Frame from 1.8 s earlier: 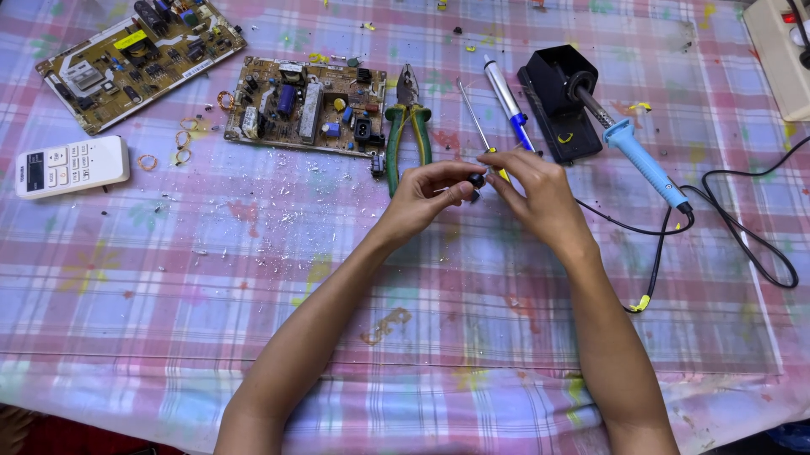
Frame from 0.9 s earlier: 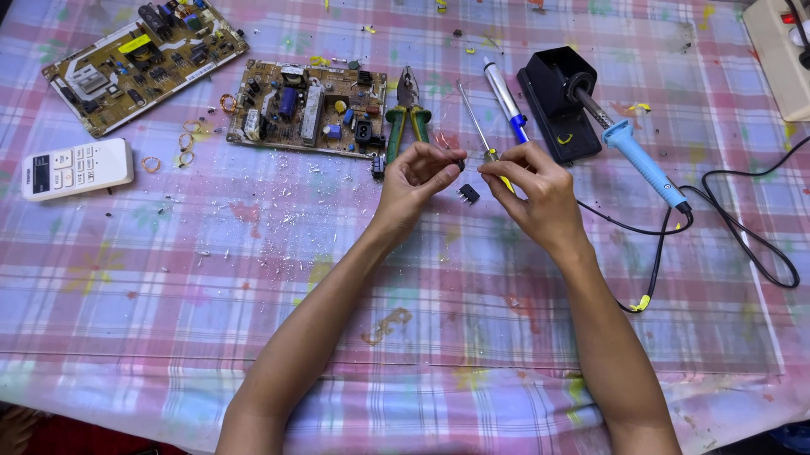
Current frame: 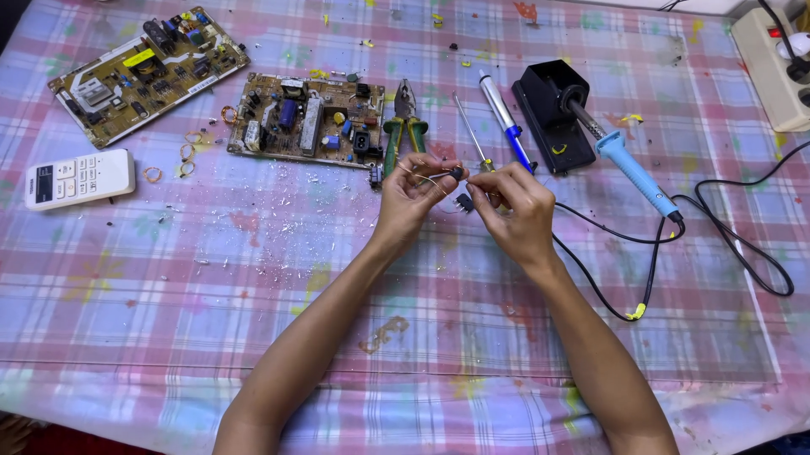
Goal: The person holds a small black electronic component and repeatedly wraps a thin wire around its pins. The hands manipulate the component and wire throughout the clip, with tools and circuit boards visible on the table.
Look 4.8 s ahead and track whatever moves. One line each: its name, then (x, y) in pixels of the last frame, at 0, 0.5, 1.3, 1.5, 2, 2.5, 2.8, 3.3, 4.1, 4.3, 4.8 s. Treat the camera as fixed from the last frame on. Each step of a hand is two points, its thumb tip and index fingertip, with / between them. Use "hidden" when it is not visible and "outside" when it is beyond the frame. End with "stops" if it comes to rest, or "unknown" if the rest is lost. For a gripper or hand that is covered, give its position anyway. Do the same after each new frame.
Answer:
thin copper wire: (433, 181) (416, 183) (413, 176) (416, 175) (430, 187) (418, 201) (446, 238) (441, 306) (422, 282) (431, 282) (417, 207)
left hand: (455, 180)/(438, 163) (458, 185)/(440, 170) (450, 174)/(439, 165) (451, 177)/(440, 167) (461, 190)/(446, 174) (462, 192)/(444, 175) (465, 191)/(456, 186) (466, 188)/(461, 192) (452, 175)/(445, 173) (456, 186)/(456, 186) (447, 178)/(433, 172)
right hand: (475, 183)/(470, 180) (467, 183)/(465, 176) (478, 179)/(471, 175) (477, 182)/(477, 181) (474, 181)/(474, 180) (471, 186)/(470, 172) (467, 189)/(464, 177) (467, 192)/(479, 204) (497, 184)/(488, 200) (458, 203)/(465, 208) (530, 167)/(518, 183)

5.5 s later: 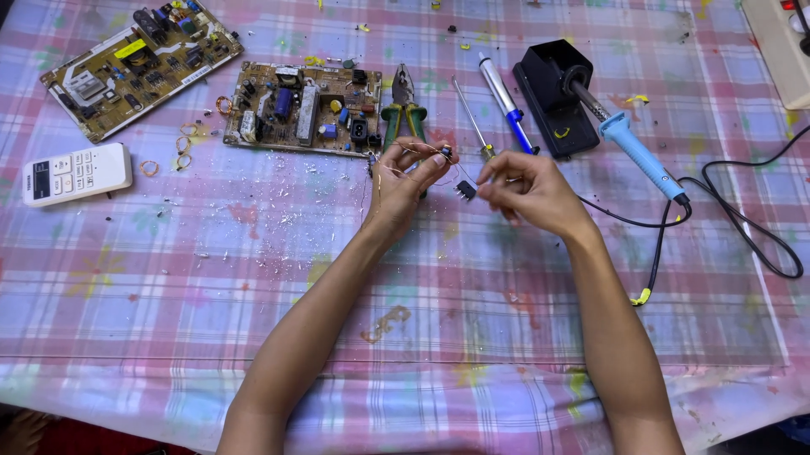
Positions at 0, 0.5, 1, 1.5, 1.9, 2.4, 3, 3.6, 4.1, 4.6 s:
small black coil component: (445, 152) (414, 132) (396, 126) (400, 126) (418, 133) (451, 155) (459, 167) (455, 160) (461, 167) (464, 172)
thin copper wire: (424, 152) (373, 156) (363, 142) (439, 132) (447, 141) (398, 193) (414, 214) (403, 217) (411, 215) (411, 216)
left hand: (441, 155)/(426, 148) (409, 139)/(397, 135) (394, 131)/(379, 132) (396, 131)/(381, 131) (414, 140)/(400, 138) (455, 165)/(433, 151) (463, 178)/(448, 169) (456, 171)/(441, 159) (466, 181)/(448, 169) (467, 185)/(451, 173)
right hand: (478, 192)/(481, 180) (486, 175)/(484, 171) (485, 190)/(481, 189) (519, 141)/(510, 145) (551, 144)/(554, 175) (469, 164)/(462, 161) (474, 170)/(470, 168) (479, 158)/(474, 154) (472, 167)/(469, 165) (473, 173)/(474, 154)

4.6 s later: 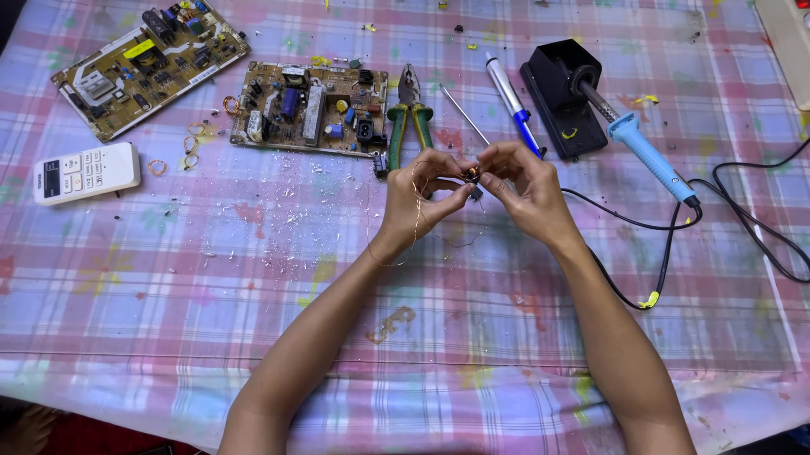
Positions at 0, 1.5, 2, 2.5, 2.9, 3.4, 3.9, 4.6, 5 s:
small black coil component: (471, 173) (471, 169) (461, 165) (453, 158) (463, 168) (435, 140) (450, 153) (463, 165) (470, 175)
thin copper wire: (416, 217) (438, 228) (414, 225) (434, 199) (422, 205) (420, 180) (415, 158) (428, 173) (414, 216)
left hand: (474, 186)/(457, 174) (473, 179)/(466, 179) (465, 170)/(455, 169) (452, 160)/(452, 168) (471, 176)/(459, 171) (431, 147)/(420, 142) (452, 161)/(435, 149) (471, 174)/(449, 165) (475, 181)/(462, 177)
right hand: (479, 174)/(481, 155) (477, 176)/(475, 179) (512, 177)/(486, 203) (476, 198)/(475, 194) (556, 163)/(549, 186) (599, 140)/(541, 205) (468, 190)/(471, 146) (481, 172)/(484, 169) (479, 179)/(483, 180)

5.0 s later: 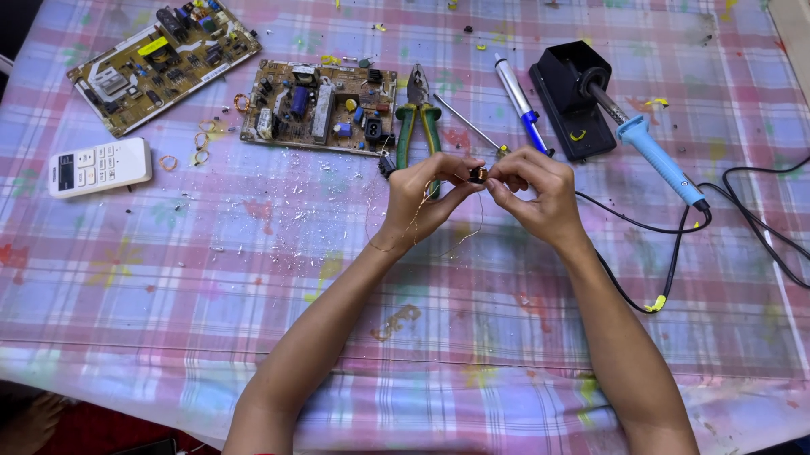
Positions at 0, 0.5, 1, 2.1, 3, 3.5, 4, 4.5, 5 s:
small black coil component: (477, 174) (475, 176) (471, 169) (468, 175) (474, 175) (472, 180) (471, 172) (470, 178) (460, 163)
thin copper wire: (420, 215) (426, 225) (420, 205) (426, 210) (446, 220) (453, 204) (466, 210) (451, 213) (498, 160)
left hand: (482, 181)/(469, 176) (479, 180)/(481, 168) (475, 177)/(470, 158) (473, 181)/(471, 164) (471, 176)/(479, 168) (472, 173)/(479, 169) (464, 168)/(476, 172) (469, 173)/(478, 168) (470, 170)/(462, 156)
right hand: (487, 179)/(490, 180) (486, 178)/(487, 179) (487, 178)/(489, 149) (483, 188)/(474, 175) (474, 184)/(475, 182) (489, 188)/(495, 194) (479, 192)/(483, 193) (486, 217)/(495, 212) (670, 144)/(611, 198)

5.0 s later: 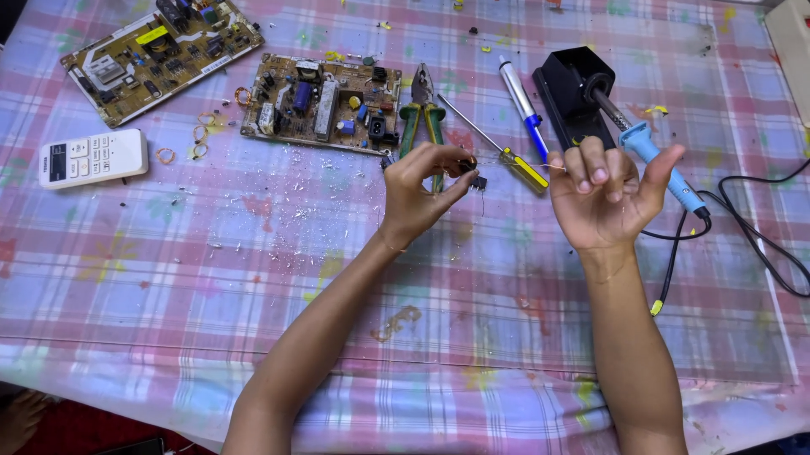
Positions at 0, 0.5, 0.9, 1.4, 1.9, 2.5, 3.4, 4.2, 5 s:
small black coil component: (467, 164) (444, 140) (476, 166) (482, 174) (485, 173) (487, 174) (498, 196) stops
thin copper wire: (506, 162) (426, 181) (469, 181) (445, 175) (474, 203) (479, 207) (490, 160) (493, 147) (501, 154)
left hand: (477, 171)/(470, 157) (440, 143)/(438, 130) (486, 181)/(478, 152) (489, 184)/(484, 162) (487, 183)/(486, 152) (484, 185)/(494, 165) (498, 206)/(493, 194) (503, 213)/(509, 168) (498, 209)/(469, 122)
right hand: (680, 151)/(619, 204) (505, 201)/(521, 221) (489, 196)/(490, 189) (494, 190)/(493, 175) (485, 195)/(487, 188) (492, 188)/(489, 185) (508, 163)/(508, 161) (515, 161)/(507, 155) (509, 164)/(505, 141)

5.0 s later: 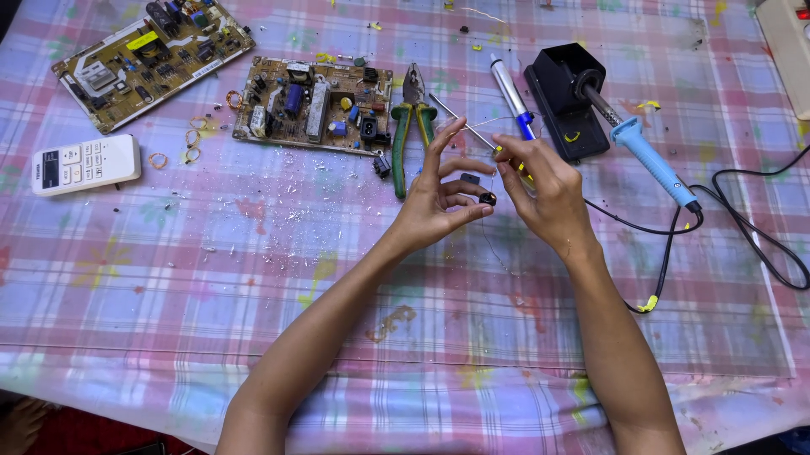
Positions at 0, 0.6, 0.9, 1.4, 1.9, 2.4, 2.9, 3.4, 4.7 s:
small black coil component: (487, 198) (495, 215) (497, 233) (483, 198) (455, 153) (457, 160) (460, 169) (464, 177) (474, 188)
thin copper wire: (491, 152) (514, 176) (510, 197) (492, 161) (459, 169) (465, 171) (426, 128) (453, 173) (476, 184)
left hand: (489, 207)/(458, 121) (493, 230)/(490, 136) (490, 243)/(507, 163) (488, 209)/(486, 146) (457, 161)/(436, 125) (470, 171)/(462, 136) (473, 179)/(471, 150) (472, 185)/(473, 166) (487, 195)/(480, 168)
right hand: (499, 161)/(494, 138) (551, 134)/(549, 128) (518, 149)/(501, 139) (526, 142)/(515, 140) (463, 181)/(462, 168) (476, 174)/(473, 169) (474, 183)/(472, 179) (476, 182)/(476, 179) (478, 188)/(482, 171)

